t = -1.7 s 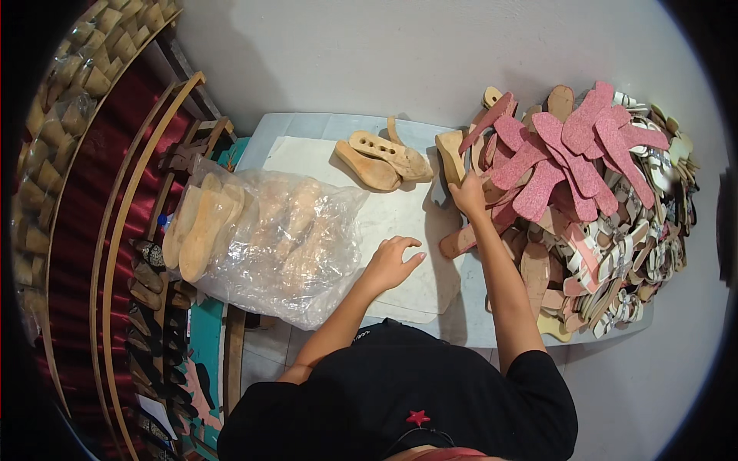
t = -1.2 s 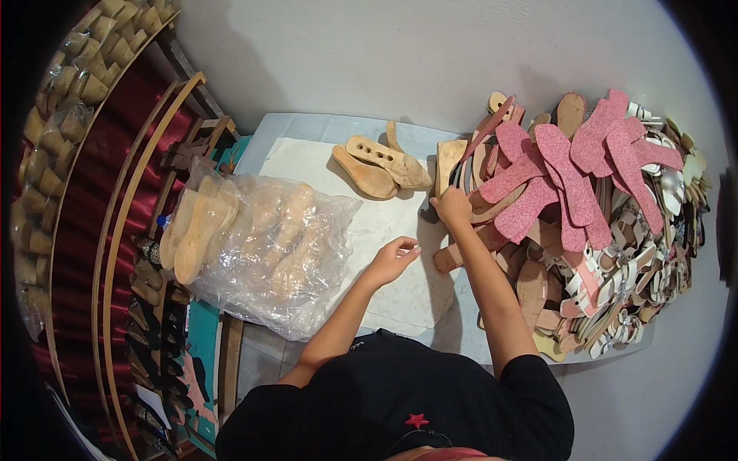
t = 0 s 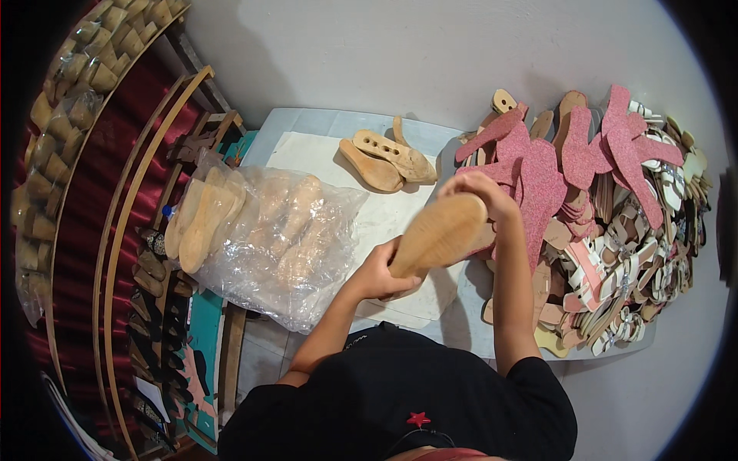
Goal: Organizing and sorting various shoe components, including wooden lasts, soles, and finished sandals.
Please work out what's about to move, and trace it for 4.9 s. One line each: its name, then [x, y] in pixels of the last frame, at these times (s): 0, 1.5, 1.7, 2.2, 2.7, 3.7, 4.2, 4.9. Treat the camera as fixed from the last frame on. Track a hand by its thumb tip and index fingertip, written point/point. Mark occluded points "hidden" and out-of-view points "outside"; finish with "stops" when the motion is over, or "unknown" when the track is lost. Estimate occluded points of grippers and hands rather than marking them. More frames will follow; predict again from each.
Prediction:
wooden wedge sole: [438, 234] [355, 246] [359, 254] [321, 256] [291, 249] [276, 248] [322, 241] [378, 240]
wooden wedge sole with holes: [393, 154] [433, 205] [428, 229] [387, 237] [360, 227] [326, 253] [375, 280] [412, 293]
left hand: [418, 280]/[417, 248] [357, 250]/[353, 236] [365, 264]/[364, 246] [336, 277]/[329, 245] [305, 263]/[303, 234] [297, 272]/[311, 239] [349, 292]/[362, 258] [385, 265]/[390, 249]
right hand: [461, 179]/[443, 190] [464, 140]/[457, 112] [439, 148]/[433, 145] [447, 207]/[415, 220] [433, 238]/[408, 249] [385, 278]/[369, 303] [406, 279]/[372, 261] [443, 275]/[407, 255]

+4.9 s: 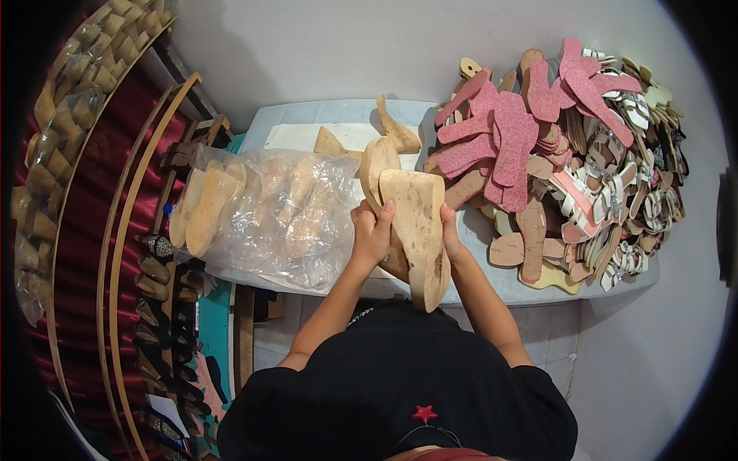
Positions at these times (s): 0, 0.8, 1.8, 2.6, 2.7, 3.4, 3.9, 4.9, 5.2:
wooden wedge sole: [379, 184] [409, 192] [354, 247] [263, 204] [255, 208] [229, 224] [225, 222] stops
wooden wedge sole with holes: [419, 230] [440, 216] [363, 218] [284, 198] [270, 197] [245, 223] [241, 224] [236, 221] [236, 221]
clear plastic bag of wooden soles: [268, 213] [268, 213] [263, 208] [253, 208] [252, 206] [250, 205] [250, 205] [269, 213] [269, 213]
left hand: [390, 204]/[391, 196] [388, 228]/[351, 192] [297, 234]/[294, 233] [297, 226]/[291, 216] [303, 226]/[297, 215] [318, 227]/[312, 208] [321, 228]/[318, 212] [415, 201]/[405, 196] [394, 174]/[384, 181]
right hand: [444, 200]/[407, 197] [450, 189]/[419, 192] [350, 187]/[323, 208] [296, 170]/[269, 183] [283, 171]/[258, 187] [244, 182]/[235, 191] [247, 191]/[250, 204] [416, 148]/[420, 144] [402, 147]/[412, 129]

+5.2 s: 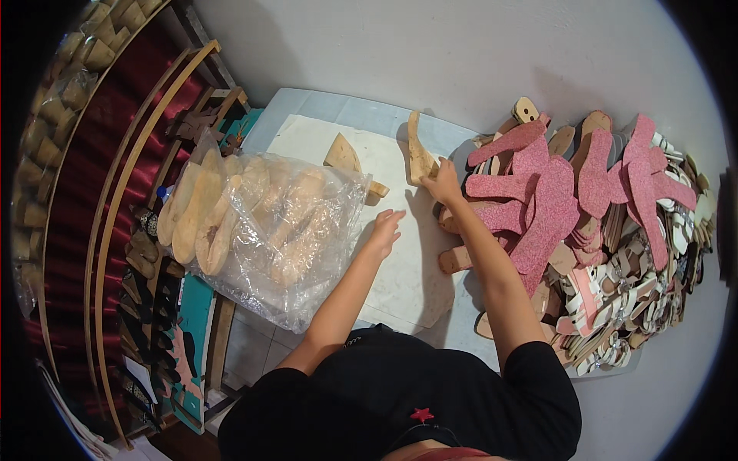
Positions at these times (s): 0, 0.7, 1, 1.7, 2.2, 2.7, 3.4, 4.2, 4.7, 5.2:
wooden wedge sole: [420, 156] [421, 149] [429, 186] [493, 212] [444, 224] [423, 240] [445, 260] [384, 269] [312, 204] [263, 223]
wooden wedge sole: [348, 161] [346, 161] [361, 161] [431, 234] [404, 244] [379, 267] [399, 299] [353, 294] [280, 223] [244, 262]
clear plastic bag of wooden soles: [265, 228] [265, 228] [265, 228] [265, 228] [265, 228] [265, 228] [265, 228] [246, 222] stops
left hand: [406, 211]/[395, 210] [387, 184]/[373, 193] [387, 193]/[381, 188] [411, 283]/[406, 240] [400, 304]/[386, 243] [375, 318]/[372, 253] [381, 315]/[376, 268] [296, 243]/[290, 241] [308, 256]/[300, 243] [319, 259]/[312, 242]
right hand: [424, 177]/[441, 157] [413, 177]/[436, 157] [448, 192]/[440, 187] [491, 238]/[492, 225] [427, 249]/[445, 235] [444, 265]/[442, 228] [474, 260]/[446, 234] [389, 237]/[365, 253] [328, 185]/[291, 199] [269, 195]/[244, 200]

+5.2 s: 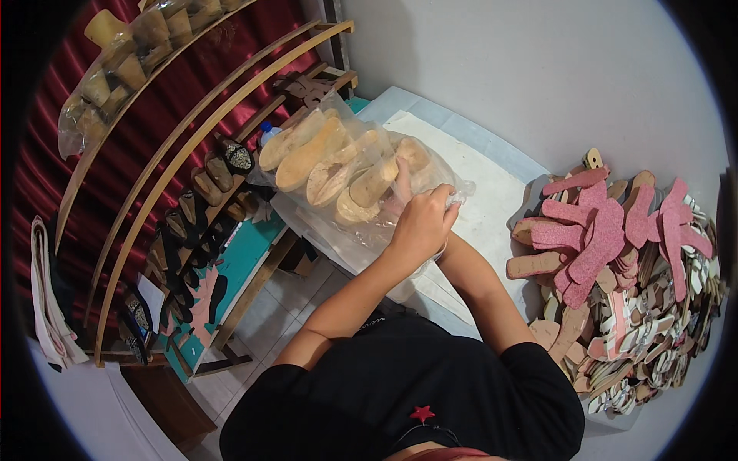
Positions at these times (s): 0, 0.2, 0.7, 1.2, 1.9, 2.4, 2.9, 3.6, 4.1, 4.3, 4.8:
wooden wedge sole: [381, 179] [380, 174] [383, 158] stops
wooden sandal with blue patterned strap: hidden hidden hidden hidden hidden hidden hidden [559, 175] [559, 175] [557, 179] [549, 153]
reddish pink insole: [575, 181] [575, 181] [575, 181] [575, 181] [558, 153] [533, 165] [534, 156] [536, 164] stops
pink speckled insole: [601, 241] [601, 241] [601, 241] [606, 225] [567, 260] [553, 266] stops
left hand: [456, 205]/[451, 192] [455, 205]/[451, 190] [468, 211]/[461, 199] [528, 239]/[521, 236] [568, 194]/[558, 170] [559, 208]/[547, 192] [546, 192]/[545, 181] [526, 194]/[520, 183] [530, 188]/[526, 168] [536, 203]/[536, 177] [529, 175]/[526, 147]
right hand: [398, 155]/[370, 153] [388, 151]/[367, 154] [407, 172]/[396, 173] [585, 216]/[605, 210] [512, 273]/[522, 255] [598, 205]/[601, 201] [558, 187]/[557, 182] [584, 195]/[587, 197] [590, 200]/[594, 200] [592, 201]/[596, 203] [587, 200]/[590, 200]

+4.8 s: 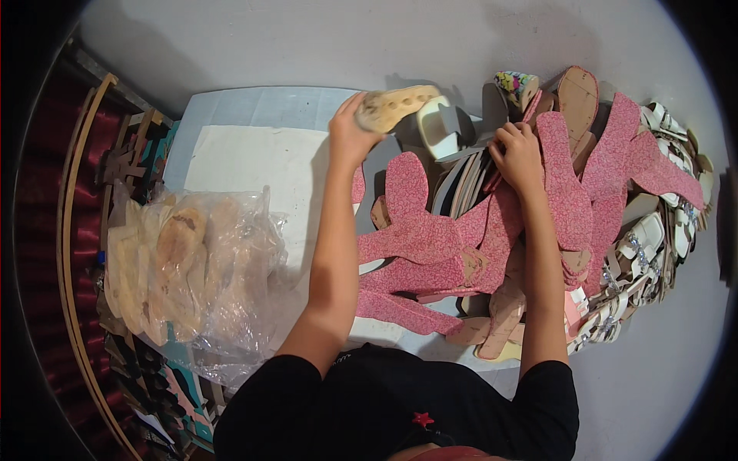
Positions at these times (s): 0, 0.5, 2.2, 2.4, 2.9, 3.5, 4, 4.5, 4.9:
wooden sandal with blue patterned strap: [394, 107] [311, 170] [329, 181] stops
wooden sandal with multicolored floral strap: [515, 89] [515, 89] [515, 89] [515, 89] [515, 89] [451, 102] [480, 113] [530, 112] [521, 112]
pink speckled insole: [412, 240] [412, 240] [383, 311] [392, 244] [401, 229] [358, 236] stops
pink speckled insole: [449, 281] [449, 281] [424, 286] [435, 292] [448, 254] [425, 230] [421, 228] [452, 226] [440, 230]
left hand: [384, 139]/[366, 99] [322, 204]/[283, 186] [364, 298]/[361, 286] [385, 268]/[355, 235] [422, 299]/[408, 247] [411, 273]/[403, 237] [415, 238]/[394, 205] [459, 249]/[457, 204] [451, 246]/[431, 203]
right hand: [493, 142]/[499, 141] [438, 183]/[442, 151] [442, 273]/[454, 254] [464, 253]/[473, 240] [451, 179]/[467, 171] [449, 123]/[448, 93] [479, 128]/[481, 98] [529, 131]/[547, 102] [520, 131]/[536, 101]

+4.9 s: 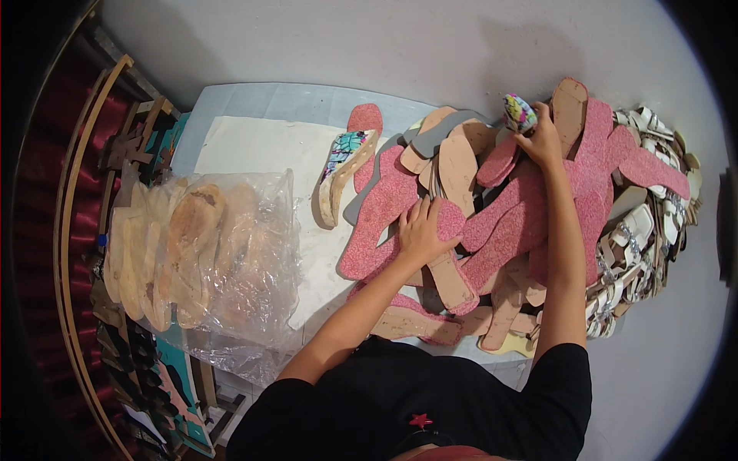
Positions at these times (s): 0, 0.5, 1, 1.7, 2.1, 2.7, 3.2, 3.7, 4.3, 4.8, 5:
clear plastic bag of wooden soles: [202, 263] [202, 263] [202, 263] [184, 259] [184, 252] [199, 254] [193, 255] [182, 266] [178, 260] [178, 280] [178, 280]
wooden sandal with multicolored floral strap: [520, 114] [480, 127] [462, 124] stops
pink speckled insole: [446, 221] [425, 202] [423, 223] [408, 240] stops
tan insole with pink edge: [415, 325] [415, 325] [415, 325] [415, 325] [415, 325] [409, 337] [403, 346] [400, 354] stops
left hand: [455, 238]/[437, 197] [442, 219]/[421, 185] [404, 297]/[408, 277] [285, 326]/[267, 290] [280, 323]/[266, 296] [294, 274]/[284, 242] [262, 243]/[247, 223] [253, 327]/[246, 307] [234, 315]/[226, 299] [249, 340]/[232, 329] [271, 344]/[270, 342]
right hand: [519, 131]/[534, 105] [475, 155]/[479, 125] [417, 255]/[426, 227] [260, 248]/[255, 206] [238, 258]/[253, 205] [390, 306]/[406, 291] [379, 301]/[390, 280] [270, 256]/[261, 227] [243, 230]/[247, 198] [275, 240]/[276, 224] [347, 268]/[352, 253]

